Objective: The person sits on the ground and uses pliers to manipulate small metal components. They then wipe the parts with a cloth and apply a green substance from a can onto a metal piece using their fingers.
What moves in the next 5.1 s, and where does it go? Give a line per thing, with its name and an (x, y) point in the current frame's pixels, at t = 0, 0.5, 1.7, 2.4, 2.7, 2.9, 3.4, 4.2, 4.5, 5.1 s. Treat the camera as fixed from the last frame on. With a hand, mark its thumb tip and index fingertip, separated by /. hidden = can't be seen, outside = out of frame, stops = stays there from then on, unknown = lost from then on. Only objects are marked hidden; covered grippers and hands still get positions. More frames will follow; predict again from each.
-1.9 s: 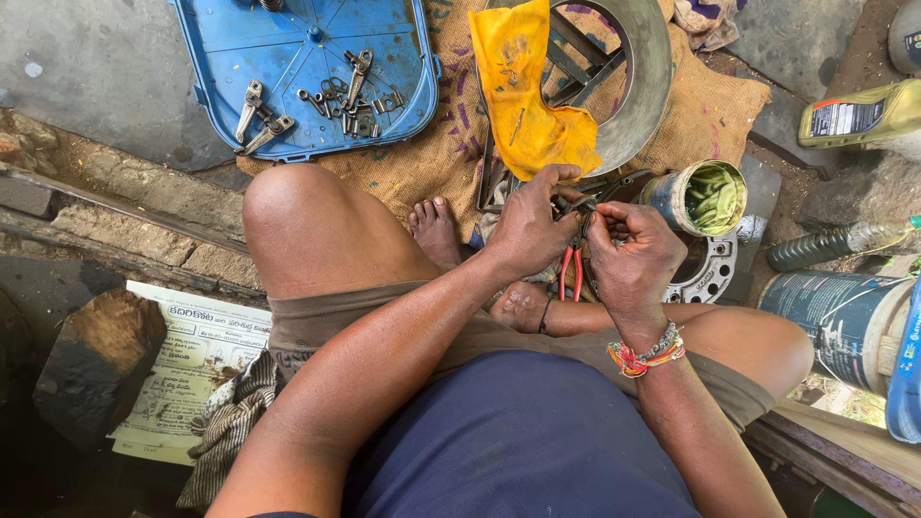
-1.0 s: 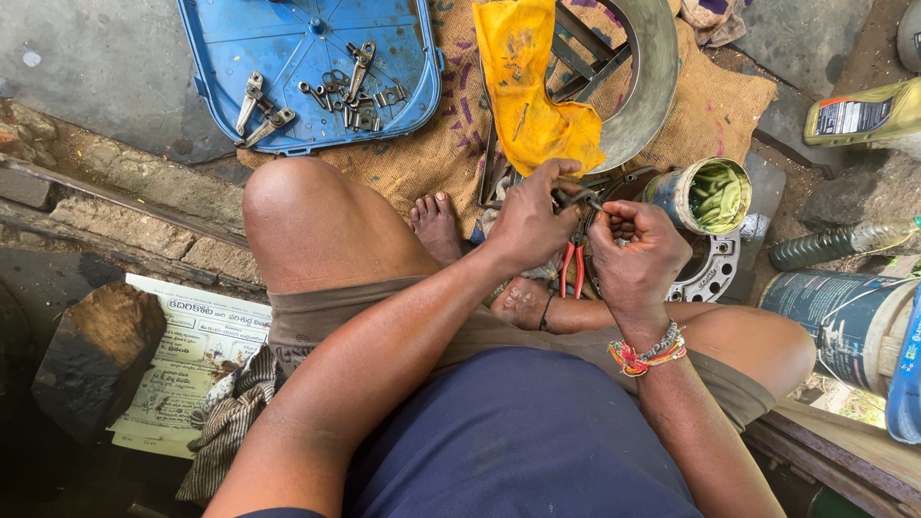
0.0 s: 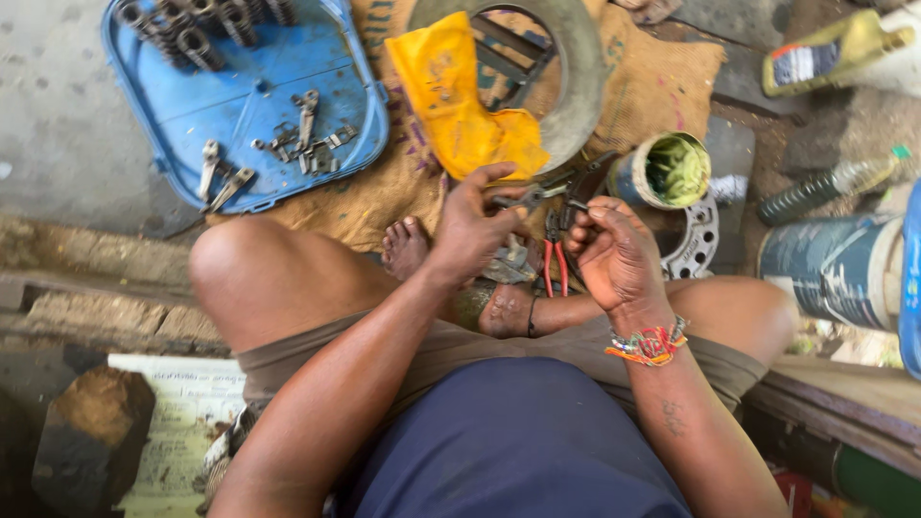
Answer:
dark metal clutch lever: (524, 197) (508, 200) (580, 181) (582, 182) (584, 200) (582, 206) (575, 210) (563, 209) stops
small steel pin: (578, 206) (746, 197) (667, 207) (676, 193) (648, 207) (616, 205) (596, 209) (589, 211) stops
left hand: (518, 217)/(508, 170) (504, 210)/(494, 166) (579, 197)/(579, 145) (581, 196)/(575, 147) (581, 213)/(569, 165) (577, 222)/(563, 172) (575, 222)/(564, 171) (569, 225)/(560, 168) stops
right hand: (599, 213)/(599, 206) (758, 214)/(760, 203) (668, 211)/(667, 209) (692, 198)/(686, 192) (660, 223)/(666, 208) (628, 220)/(634, 205) (607, 224)/(613, 210) (601, 223)/(608, 215) (597, 221)/(603, 209) (589, 219)/(598, 205)

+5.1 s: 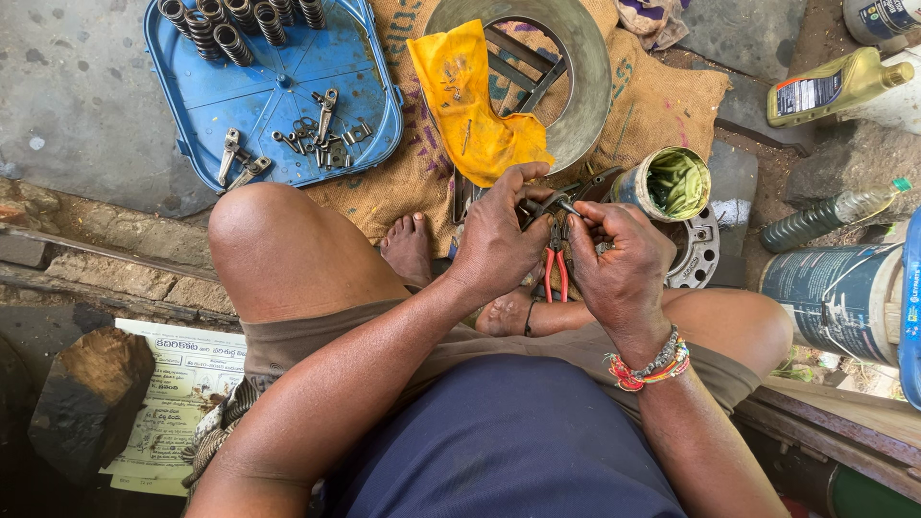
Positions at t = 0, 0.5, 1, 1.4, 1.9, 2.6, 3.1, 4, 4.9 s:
right hand: (572, 219)/(580, 205) (570, 218)/(576, 204) (563, 212)/(573, 202) (561, 212)/(568, 204) (561, 211)/(569, 207) (562, 222)/(577, 205) (563, 206)/(582, 224) (566, 247)/(561, 204) (579, 236)/(570, 206)

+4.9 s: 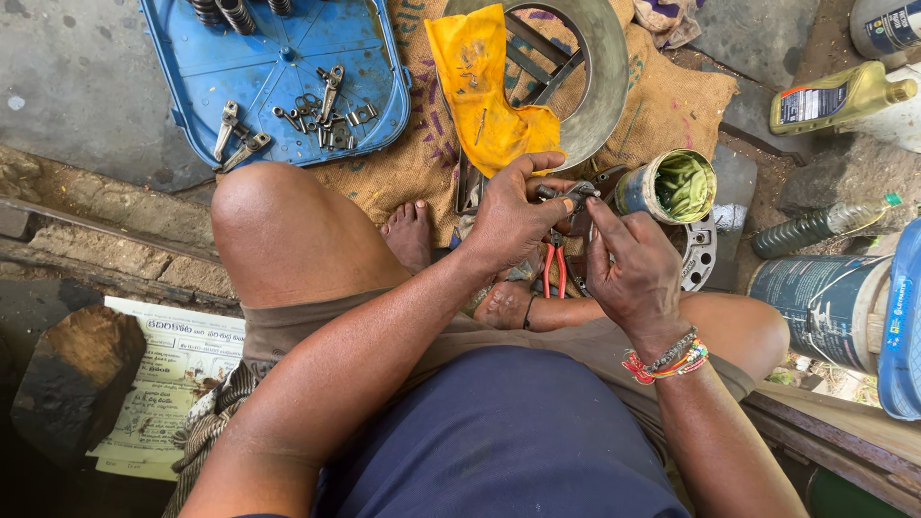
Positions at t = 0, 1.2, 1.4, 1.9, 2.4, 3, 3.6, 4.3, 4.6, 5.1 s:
dark metal clutch lever: (570, 193) (570, 225) (570, 228) (587, 218) (583, 207) (564, 206) (578, 206) stops
small steel pin: (587, 196) hidden hidden hidden (607, 206) (607, 210) (608, 214) (603, 207) stops
left hand: (566, 204)/(560, 160) (578, 245)/(589, 189) (579, 253)/(592, 200) (584, 220)/(585, 175) (577, 213)/(572, 168) (575, 220)/(571, 171) (578, 220)/(582, 164) (581, 218)/(579, 159) stops
right hand: (595, 230)/(590, 199) (598, 236)/(619, 193) (601, 244)/(621, 200) (629, 221)/(637, 198) (611, 248)/(608, 210) (588, 264)/(595, 218) (603, 226)/(612, 222) (603, 217)/(609, 211) (597, 205)/(604, 217) (599, 211)/(607, 207)

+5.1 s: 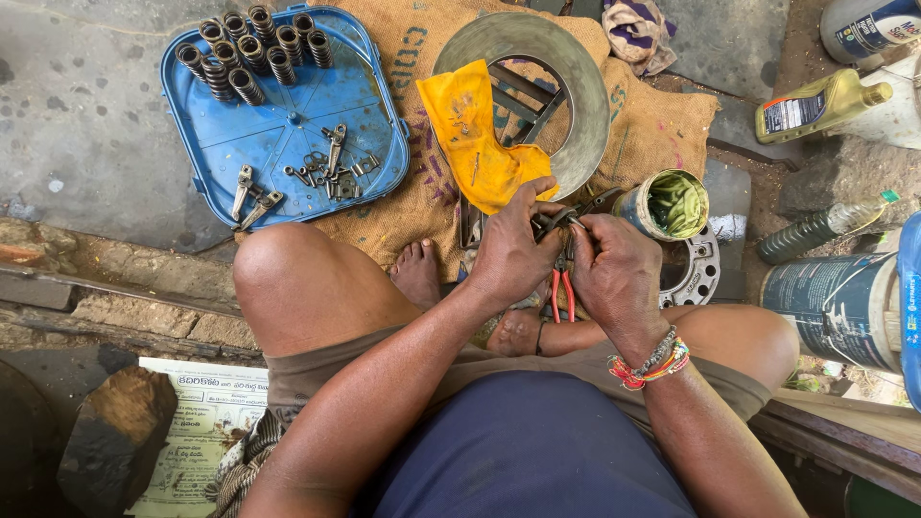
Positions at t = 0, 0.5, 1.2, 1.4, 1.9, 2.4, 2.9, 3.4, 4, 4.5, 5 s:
small steel pin: (573, 220) (570, 221) (571, 220) (571, 220) (587, 220) (601, 249) (581, 227) (585, 225) (583, 222) stops
right hand: (575, 228)/(582, 224) (575, 231)/(580, 220) (571, 227)/(583, 227) (573, 227)/(583, 226) (593, 227)/(598, 219) (611, 222)/(607, 225) (585, 225)/(593, 223) (592, 228)/(600, 221) (589, 220)/(600, 211) stops

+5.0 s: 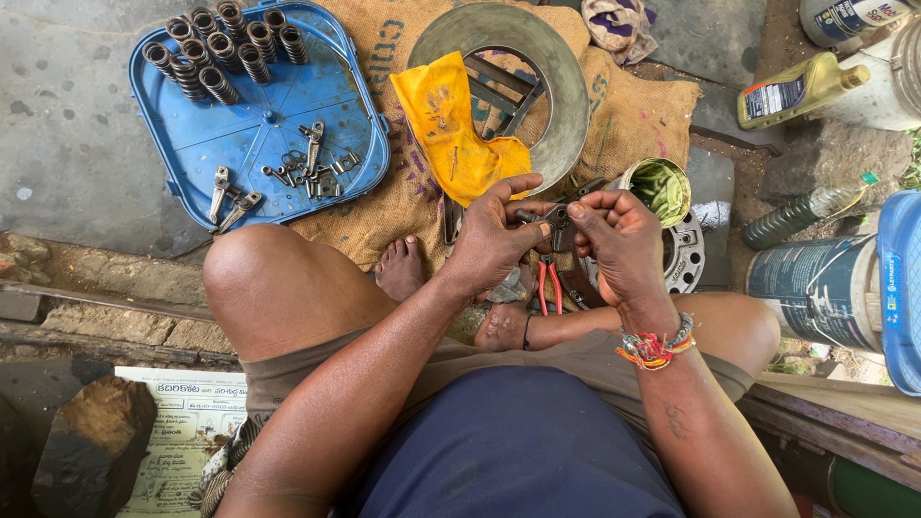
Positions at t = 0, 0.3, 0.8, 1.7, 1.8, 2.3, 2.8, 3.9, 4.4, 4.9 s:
dark metal clutch lever: (547, 217) (547, 219) (523, 215) (549, 217) (538, 210) (546, 207) (527, 169) (130, 134) (167, 152) (180, 158)
small steel pin: (568, 209) (566, 210) (583, 208) (611, 205) (609, 208) (598, 222) (585, 210) (426, 217) (435, 245) (422, 240)
left hand: (544, 230)/(536, 181) (546, 232)/(538, 182) (532, 233)/(531, 187) (541, 223)/(538, 179) (537, 224)/(532, 177) (542, 217)/(533, 170) (523, 183)/(499, 131) (161, 155)/(72, 135) (178, 171)/(123, 151) (192, 181)/(140, 148)
right hand: (576, 209)/(585, 205) (575, 208)/(585, 203) (549, 215)/(561, 208) (567, 214)/(571, 211) (568, 217)/(567, 213) (581, 229)/(578, 213) (585, 217)/(576, 202) (467, 231)/(458, 231) (476, 262)/(466, 261) (465, 259)/(457, 262)

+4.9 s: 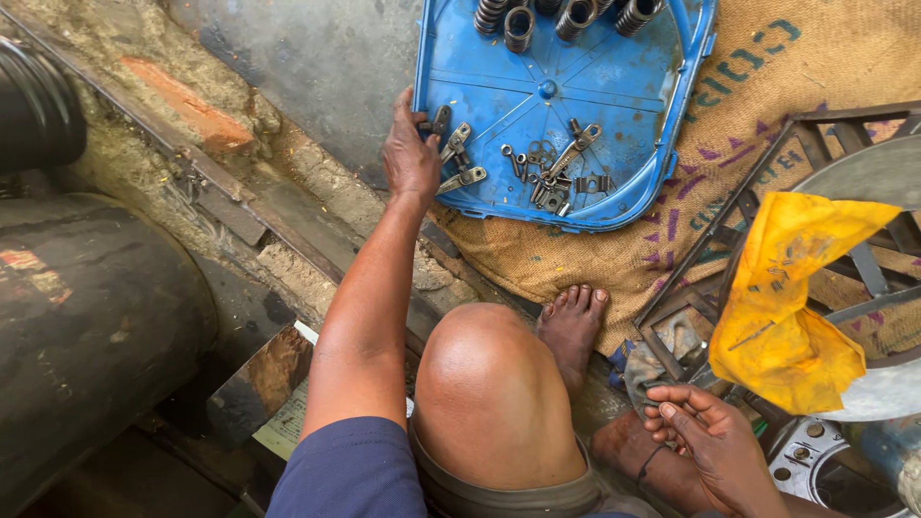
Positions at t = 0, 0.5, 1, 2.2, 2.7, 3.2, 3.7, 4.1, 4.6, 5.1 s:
dark metal clutch lever: (439, 124) (445, 165) (445, 165) (445, 165) (445, 165) (445, 165) (445, 165) (445, 165) (445, 165) hidden
small steel pin: (652, 404) (672, 428) (763, 510) (815, 480) (854, 507) stops
dirty grey rag: (659, 361) (659, 361) (659, 361) (659, 361) (656, 373) (653, 385) (679, 414) (629, 409) (609, 387) (603, 406)
silver metal clutch lever: (577, 147) (577, 147) (577, 147) (577, 147) (577, 147) (577, 147) (577, 147) (577, 147) (569, 113) (660, 148)
left hand: (433, 141)/(405, 89) (427, 125)/(373, 80) (888, 372)/(829, 221) (811, 290)/(771, 244) (881, 345)/(844, 267) (786, 262)/(762, 219) outside/(789, 456) (672, 290)/(673, 260) (558, 137)/(547, 129) (641, 161)/(626, 167)
right hand: (667, 408)/(652, 396) (668, 417)/(656, 401) (735, 449)/(733, 425) (799, 425)/(822, 415) (617, 411)/(629, 399) (653, 442)/(663, 434) (738, 488)/(744, 454) (671, 439)/(696, 412) (632, 443)/(642, 402) (647, 441)/(637, 434)

